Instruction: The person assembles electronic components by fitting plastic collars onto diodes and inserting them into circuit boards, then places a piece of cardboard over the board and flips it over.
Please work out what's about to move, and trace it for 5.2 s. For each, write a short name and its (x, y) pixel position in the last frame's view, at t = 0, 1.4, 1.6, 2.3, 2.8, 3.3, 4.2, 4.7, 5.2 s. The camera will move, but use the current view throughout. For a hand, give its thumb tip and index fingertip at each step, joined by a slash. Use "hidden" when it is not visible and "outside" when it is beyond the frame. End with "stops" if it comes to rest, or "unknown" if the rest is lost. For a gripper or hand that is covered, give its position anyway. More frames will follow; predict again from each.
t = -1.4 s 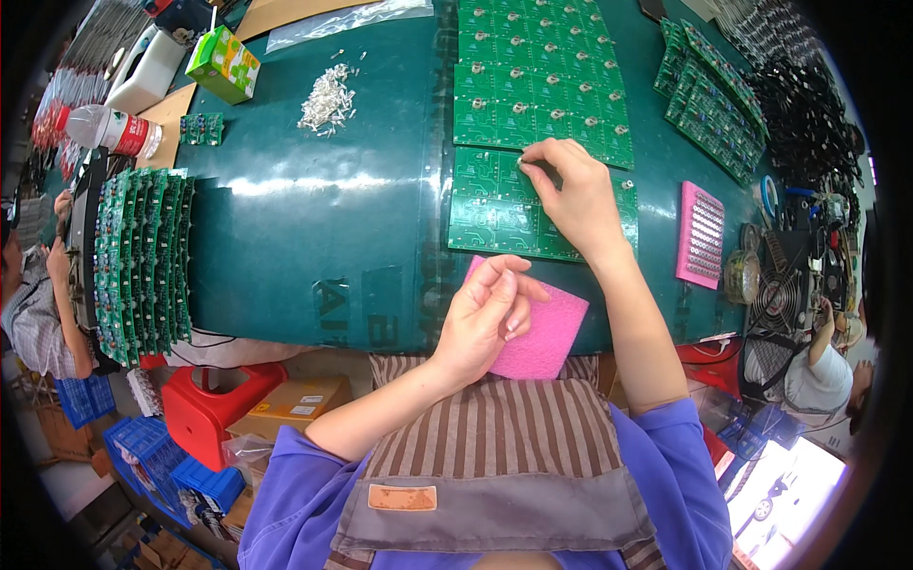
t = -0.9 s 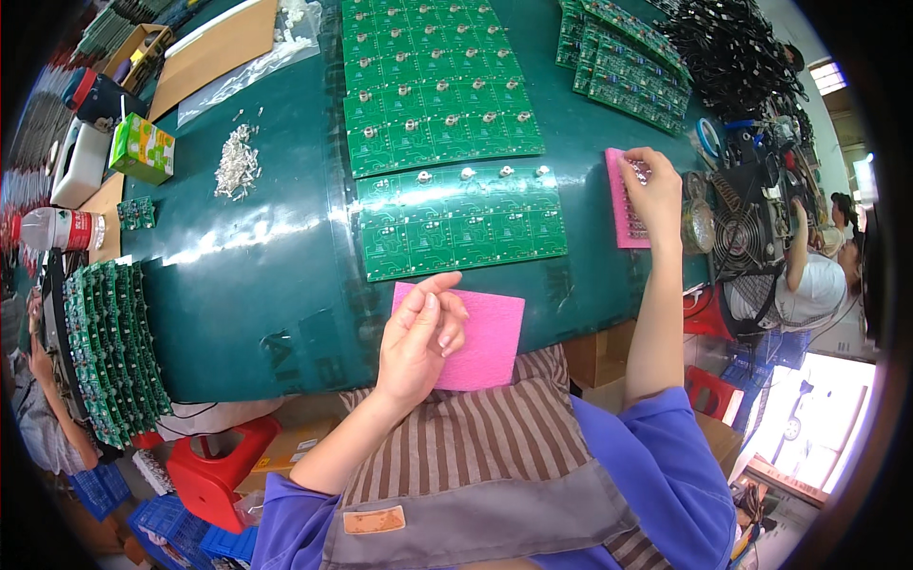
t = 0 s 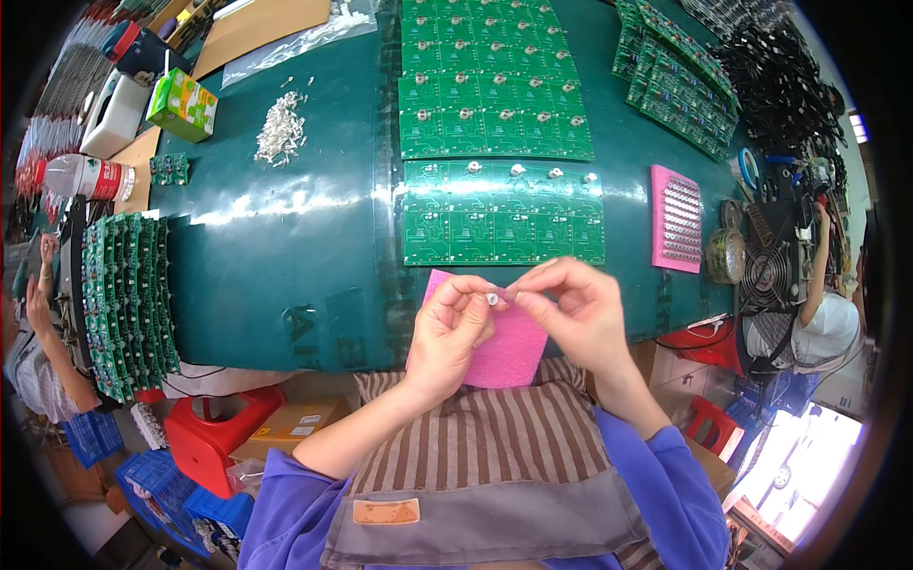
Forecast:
small metal diode with collar: (504, 298) (427, 160) (424, 161) stops
small metal diode with collar: hidden hidden hidden hidden hidden hidden (666, 186) (516, 308) (512, 308)
left hand: (482, 297)/(490, 284) (490, 300)/(505, 285) (496, 300)/(509, 287) (503, 309)/(506, 285) (510, 321)/(511, 291) (504, 323)/(504, 303) (496, 313)/(493, 291) (502, 315)/(498, 285) (508, 315)/(498, 285)
right hand: (526, 293)/(525, 283) (443, 156)/(444, 149) (441, 156)/(442, 150) (439, 159)/(440, 153) (438, 160)/(441, 154) (513, 173)/(515, 165) (665, 190)/(667, 187) (529, 311)/(526, 300) (522, 313)/(522, 305)

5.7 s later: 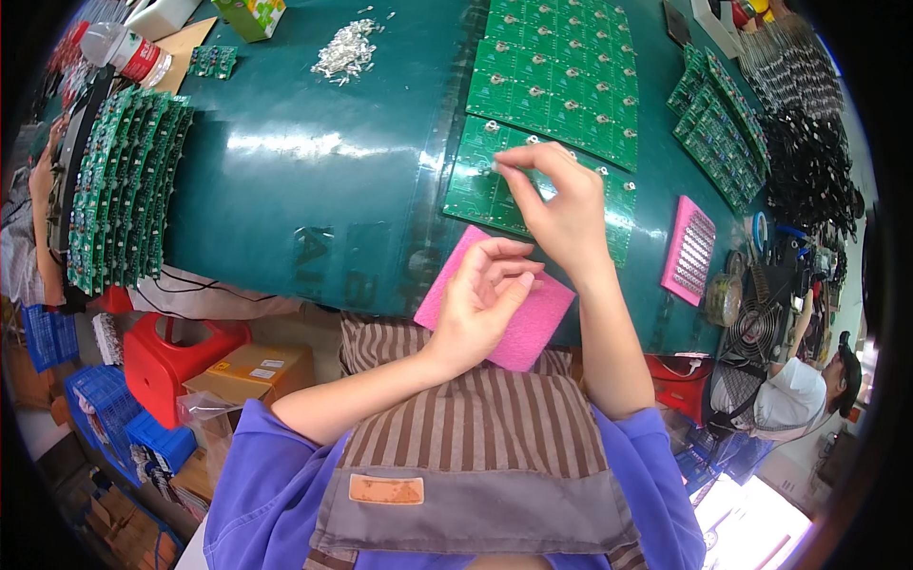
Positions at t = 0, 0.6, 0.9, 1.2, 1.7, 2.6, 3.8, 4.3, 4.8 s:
empty pink foam sheet: (496, 299) (496, 299) (494, 296) (496, 298) (492, 305) (486, 309) (491, 308) (492, 313) (458, 320)
small metal diode with collar: (498, 165) (481, 168) (481, 169) (483, 169) (481, 169) (481, 168) (477, 171) stops
left hand: (526, 278)/(521, 247) (531, 284)/(536, 261) (531, 351)/(561, 317) (509, 344)/(564, 309) (498, 372)/(537, 347) (487, 375)/(531, 344) (487, 375)/(531, 343) (488, 386)/(521, 355) outside
right hand: (514, 174)/(513, 163) (497, 168)/(494, 158) (498, 168)/(495, 158) (496, 170)/(497, 164) (498, 171)/(497, 165) (498, 174)/(501, 169) (493, 174)/(490, 167) (507, 243)/(501, 210) (485, 353)/(474, 327)

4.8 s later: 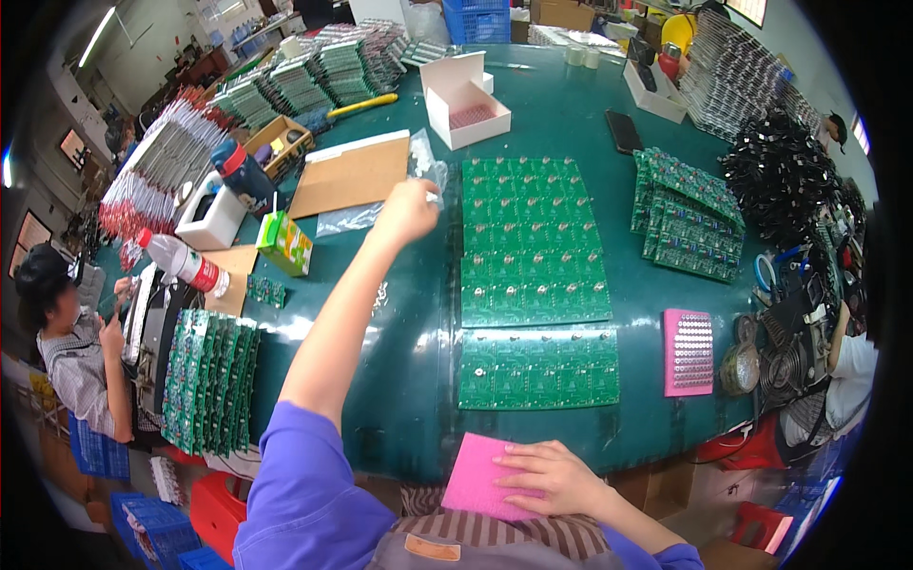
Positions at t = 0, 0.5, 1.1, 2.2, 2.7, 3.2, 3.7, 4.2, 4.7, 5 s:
empty pink foam sheet: (495, 477) (499, 474) (496, 467) (494, 463) (493, 456) (493, 452) (490, 464) (508, 479) outside outside
handful of white plastic collars: hidden hidden hidden hidden hidden (421, 153) (389, 164) hidden hidden hidden
left hand: (435, 210)/(438, 197) (447, 174)/(437, 161) (437, 184)/(428, 162) (440, 168)/(431, 156) (443, 165)/(433, 167) (439, 161)/(430, 165) (403, 131)/(405, 138) (534, 143)/(535, 150) (640, 255)/(641, 261) (658, 301)/(660, 306)
right hand: (516, 498)/(504, 481) (519, 496)/(514, 481) (520, 488)/(515, 478) (508, 486)/(506, 477) (505, 480)/(503, 475) (505, 479)/(503, 475) (503, 482)/(503, 467) (515, 484)/(539, 437) outside outside

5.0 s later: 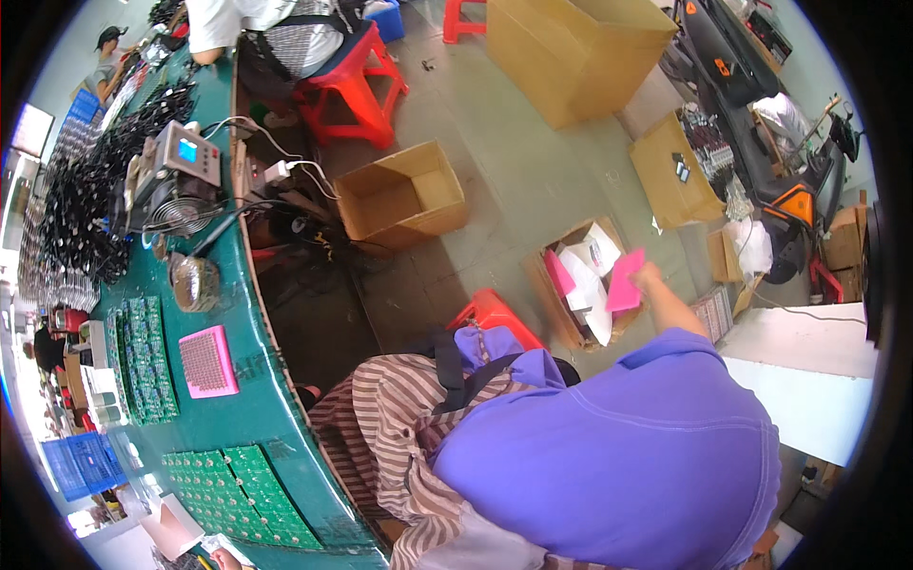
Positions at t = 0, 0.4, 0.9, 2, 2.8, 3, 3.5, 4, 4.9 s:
empty pink foam sheet: (625, 281) (599, 275) hidden hidden hidden hidden hidden hidden hidden
small metal diode with collar: hidden hidden hidden hidden hidden hidden (200, 382) (198, 418) (302, 525)
left hand: (210, 357)/(211, 359) (224, 349)/(223, 349) (251, 564)/(255, 567) (278, 540)/(277, 538) (281, 557)/(271, 546) (284, 547)/(277, 533) (284, 533)/(285, 519) (309, 515)/(310, 501) (309, 520)/(307, 499)
right hand: (626, 272)/(634, 266) (607, 261)/(616, 257) (385, 142)/(382, 137) (232, 544)/(228, 543) (279, 559)/(277, 566) (281, 544)/(274, 552) (209, 373)/(205, 368) (209, 410)/(205, 406) (299, 517)/(297, 516)

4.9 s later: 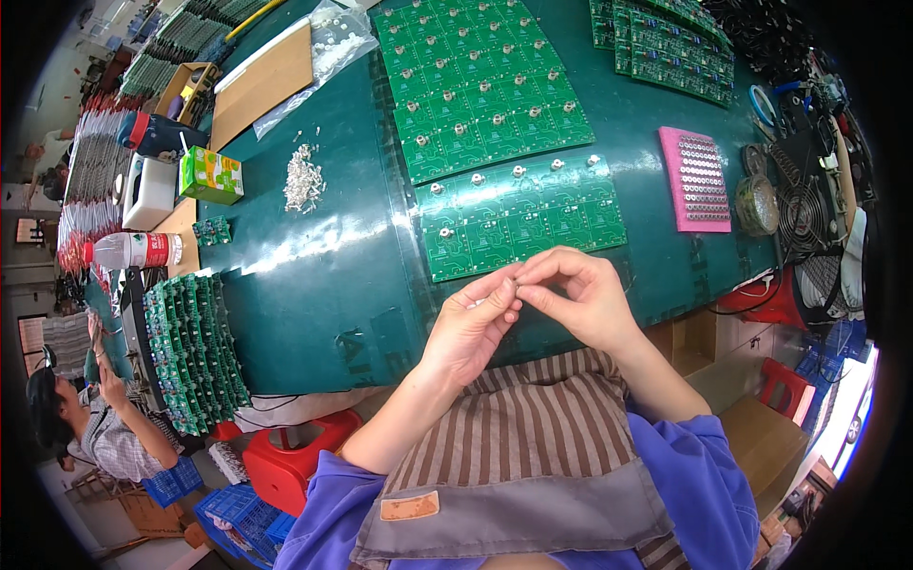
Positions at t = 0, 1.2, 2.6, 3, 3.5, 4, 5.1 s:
handful of white plastic collars: hidden (482, 316) hidden hidden hidden (508, 301) (508, 316)
small metal diode with collar: (515, 288) (483, 221) stops
small metal diode with collar: hidden hidden (681, 163) (620, 192) (547, 282) (541, 289) (526, 209)
left hand: (502, 281)/(516, 265) (476, 284)/(504, 272) (509, 287)/(521, 280) (528, 284)/(537, 280) (527, 286)/(533, 276) (526, 290)/(531, 279) (509, 274)/(533, 267)
right hand: (529, 286)/(526, 279) (494, 220)/(496, 215) (685, 165)/(690, 168) (632, 206)/(632, 198) (562, 284)/(558, 275) (555, 293)/(553, 281) (536, 211)/(536, 204)

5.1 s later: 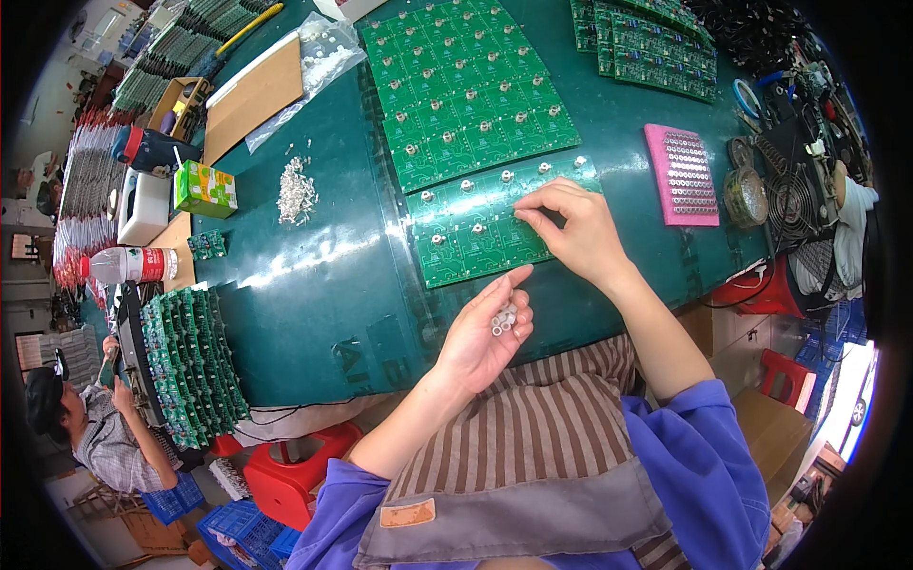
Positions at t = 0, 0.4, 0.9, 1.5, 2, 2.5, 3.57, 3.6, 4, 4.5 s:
handful of white plastic collars: (504, 319) (504, 314) (505, 318) (503, 320) (518, 323) stops
small metal diode with collar: hidden hidden hidden hidden (673, 167) (547, 283) (542, 283) (543, 282) (553, 229) (556, 205)
left hand: (503, 277)/(526, 269) (502, 278)/(527, 270) (505, 278)/(521, 281) (507, 284)/(525, 280) (528, 285)/(538, 280) (527, 280)/(540, 272) (529, 289)/(535, 275) (529, 288)/(534, 276) (523, 280)/(532, 274) (515, 284)/(531, 278)
right hand: (526, 214)/(527, 207) (527, 213)/(527, 209) (527, 218)/(529, 211) (647, 174)/(653, 171) (674, 169)/(678, 168) (561, 286)/(561, 277) (561, 287)/(562, 277) (559, 289)/(561, 279) (566, 233)/(569, 227) (567, 207)/(568, 201)

